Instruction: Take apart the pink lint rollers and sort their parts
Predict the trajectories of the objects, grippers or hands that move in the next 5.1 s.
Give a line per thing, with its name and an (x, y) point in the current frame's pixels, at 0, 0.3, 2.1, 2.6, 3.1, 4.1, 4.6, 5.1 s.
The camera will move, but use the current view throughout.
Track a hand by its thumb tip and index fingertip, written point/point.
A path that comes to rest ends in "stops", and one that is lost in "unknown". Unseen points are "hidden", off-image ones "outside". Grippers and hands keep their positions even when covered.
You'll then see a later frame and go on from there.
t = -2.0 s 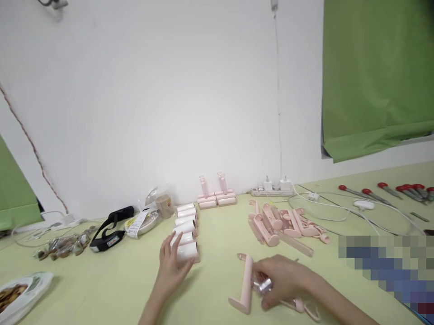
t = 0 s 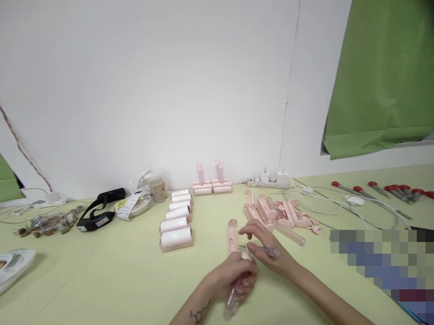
slim grey screwdriver: (266, 251) (261, 260) hidden hidden (234, 224) (248, 220) (272, 238) (298, 243)
pink lint roller frame: (222, 184) (222, 184) (222, 184) (217, 184) (225, 237) (226, 237) (232, 218) (235, 278)
clear roller handle with pink heart loop: (221, 172) (221, 172) (221, 172) (218, 172) (230, 218) (226, 218) (279, 224) (268, 292)
white lint roll: (222, 190) (222, 190) (222, 190) (216, 189) (226, 246) (227, 246) (225, 227) (222, 278)
clear pink roller cover: hidden hidden hidden hidden (223, 255) (225, 255) (233, 250) (233, 250)
left hand: (256, 272)/(249, 273) (258, 282)/(251, 283) unknown
right hand: (247, 241)/(241, 238) (242, 246)/(251, 264) (231, 192)/(233, 197) (217, 178)/(220, 177) (230, 229)/(233, 220) (238, 224)/(238, 212) (250, 228)/(243, 217) (273, 227)/(266, 240)

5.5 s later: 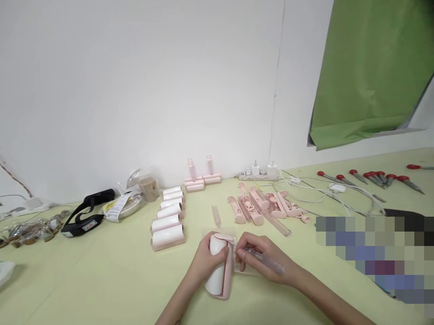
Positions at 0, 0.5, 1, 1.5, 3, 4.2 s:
slim grey screwdriver: (263, 260) (280, 272) (281, 237) (257, 246) (264, 246) (287, 237)
pink lint roller frame: (228, 268) (260, 263) (262, 248) stops
clear roller handle with pink heart loop: (254, 272) (267, 266) (279, 261) (292, 255) stops
white lint roll: (216, 268) (247, 259) (222, 229) (213, 233) (208, 234) (226, 230)
clear pink roller cover: (218, 233) (218, 233) (218, 233) (218, 233) (218, 233) (226, 242)
left hand: (227, 247)/(226, 240) (253, 242)/(243, 235) (232, 224)/(223, 223) (218, 234)/(212, 229) (213, 233)/(208, 227) (229, 236)/(221, 222)
right hand: (241, 251)/(242, 257) (262, 254)/(259, 261) (257, 221)/(260, 235) (235, 233)/(235, 245) (242, 233)/(241, 243) (264, 225)/(260, 222)

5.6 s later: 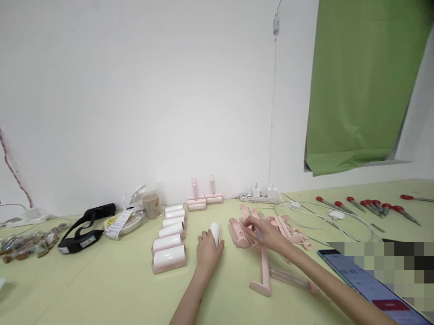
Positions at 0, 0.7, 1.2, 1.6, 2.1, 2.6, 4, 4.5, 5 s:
slim grey screwdriver: (258, 232) (305, 286) (265, 264) (282, 254) (267, 251) (267, 253) (266, 204) (255, 239) (286, 217)
pink lint roller frame: (264, 271) (264, 270) (226, 268) (212, 266) (225, 278) (219, 262) (235, 260) (245, 248) (283, 223)
clear roller handle with pink heart loop: (293, 280) (287, 277) (251, 263) (233, 241) (249, 257) (259, 252) hidden (237, 232) (224, 199)
white lint roll: (214, 234) (186, 276) (165, 277) stops
clear pink roller cover: hidden (190, 285) (166, 290) stops
left hand: (219, 242)/(211, 234) (174, 294)/(186, 269) (236, 254)/(229, 249) (222, 247)/(213, 248) (232, 259)/(224, 256) (254, 267)/(255, 268) (216, 230)/(216, 239) (221, 210)/(219, 227) (213, 192)/(217, 196)
right hand: (247, 229)/(246, 231) (290, 284)/(283, 277) (253, 261)/(245, 249) (264, 237)/(262, 250) (256, 239)/(254, 244) (256, 241)/(256, 252) (255, 198)/(252, 210) (238, 228)/(238, 234) (274, 216)/(276, 220)

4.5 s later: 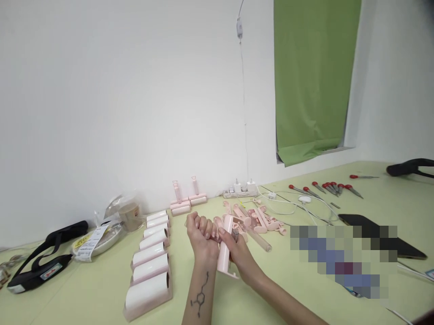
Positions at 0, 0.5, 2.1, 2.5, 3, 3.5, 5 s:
slim grey screwdriver: (235, 235) (262, 208) hidden hidden (234, 215) (280, 241) (259, 274)
pink lint roller frame: (225, 246) (260, 215) hidden hidden hidden hidden hidden
clear roller handle with pink heart loop: (213, 233) (201, 202) hidden hidden hidden hidden hidden
pink lint roller frame: (180, 205) (180, 205) (176, 208) (191, 248) (212, 220) (222, 288) (235, 290)
clear roller handle with pink heart loop: (178, 193) (178, 193) (173, 197) (188, 230) (240, 205) (254, 293) hidden
white lint roll: (180, 210) (180, 210) (171, 213) (186, 256) (207, 232) (207, 294) (206, 259)
clear pink roller cover: hidden hidden hidden (192, 260) (207, 259) (210, 256) (210, 256)
left hand: (200, 211)/(199, 229) (192, 194)/(197, 198) (201, 226)/(201, 222) (195, 252)/(183, 239) (204, 263)/(188, 239) (224, 261)/(222, 260) (217, 253)/(212, 252)
right hand: (218, 227)/(219, 233) (253, 209)/(255, 213) (187, 210)/(187, 206) (209, 253)/(204, 241) (221, 215)/(220, 219) (264, 237)/(256, 230) (237, 262)/(234, 269)

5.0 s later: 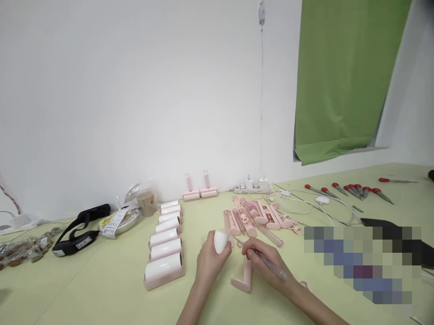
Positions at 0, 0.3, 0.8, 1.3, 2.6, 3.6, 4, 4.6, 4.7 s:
slim grey screwdriver: (269, 264) (252, 260) (251, 253) (249, 256) (252, 249) (230, 233) (222, 227) (260, 207) (258, 207)
white lint roll: (220, 242) (213, 245) (213, 246) (211, 247) (211, 247) (211, 209) (198, 202) (223, 240) (212, 254)
clear pink roller cover: (222, 241) (222, 241) (222, 241) (222, 241) (222, 241) (222, 241) (222, 241) (225, 250) (215, 268)
left hand: (227, 241)/(222, 241) (219, 248)/(215, 241) (216, 250)/(213, 242) (213, 251)/(211, 243) (214, 249)/(210, 244) (217, 210)/(213, 202) (206, 199)/(196, 189) (234, 256)/(226, 230) (225, 271)/(217, 243)
right hand: (247, 251)/(243, 257) (233, 251)/(230, 259) (235, 246)/(232, 254) (234, 250)/(231, 259) (237, 242)/(232, 247) (216, 206)/(214, 194) (226, 208)/(221, 203) (252, 200)/(249, 199) (249, 205)/(246, 204)

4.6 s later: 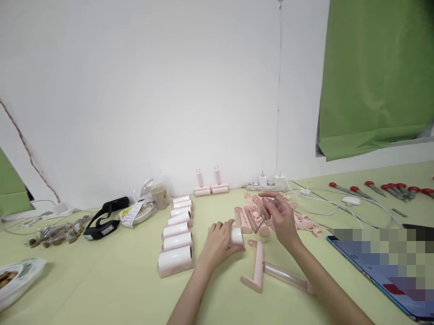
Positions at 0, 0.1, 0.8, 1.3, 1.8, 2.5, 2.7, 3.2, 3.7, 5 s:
slim grey screwdriver: (273, 205) (271, 205) (313, 254) (314, 247) (320, 243) hidden hidden hidden hidden hidden
pink lint roller frame: (258, 265) (258, 265) (256, 265) (256, 260) (255, 239) (266, 238) (261, 240) (257, 239) (254, 238) hidden
clear roller handle with pink heart loop: (288, 277) (288, 277) (283, 275) (280, 266) (279, 257) (295, 239) (275, 224) (237, 235) hidden hidden
white lint roll: (233, 237) (220, 250) (166, 280) stops
clear pink roller cover: (234, 247) (223, 264) (168, 291) (168, 291) (168, 291) (168, 291) (168, 291) (168, 291) (168, 291) hidden
left hand: (243, 253)/(235, 227) (234, 267)/(226, 239) (218, 262)/(217, 251) (262, 242)/(263, 248) (259, 239)/(256, 224) (269, 248)/(272, 238) (262, 229)/(268, 227) (244, 242)/(243, 241) (261, 253)/(261, 271) (229, 214)/(229, 213)
right hand: (264, 198)/(260, 197) (261, 202)/(257, 201) (279, 289)/(281, 270) (274, 265)/(279, 268) (273, 259)/(275, 257) (296, 240)/(284, 226) (291, 233)/(264, 224) (237, 222)/(249, 236) (269, 197)/(276, 210) (219, 189)/(219, 186)

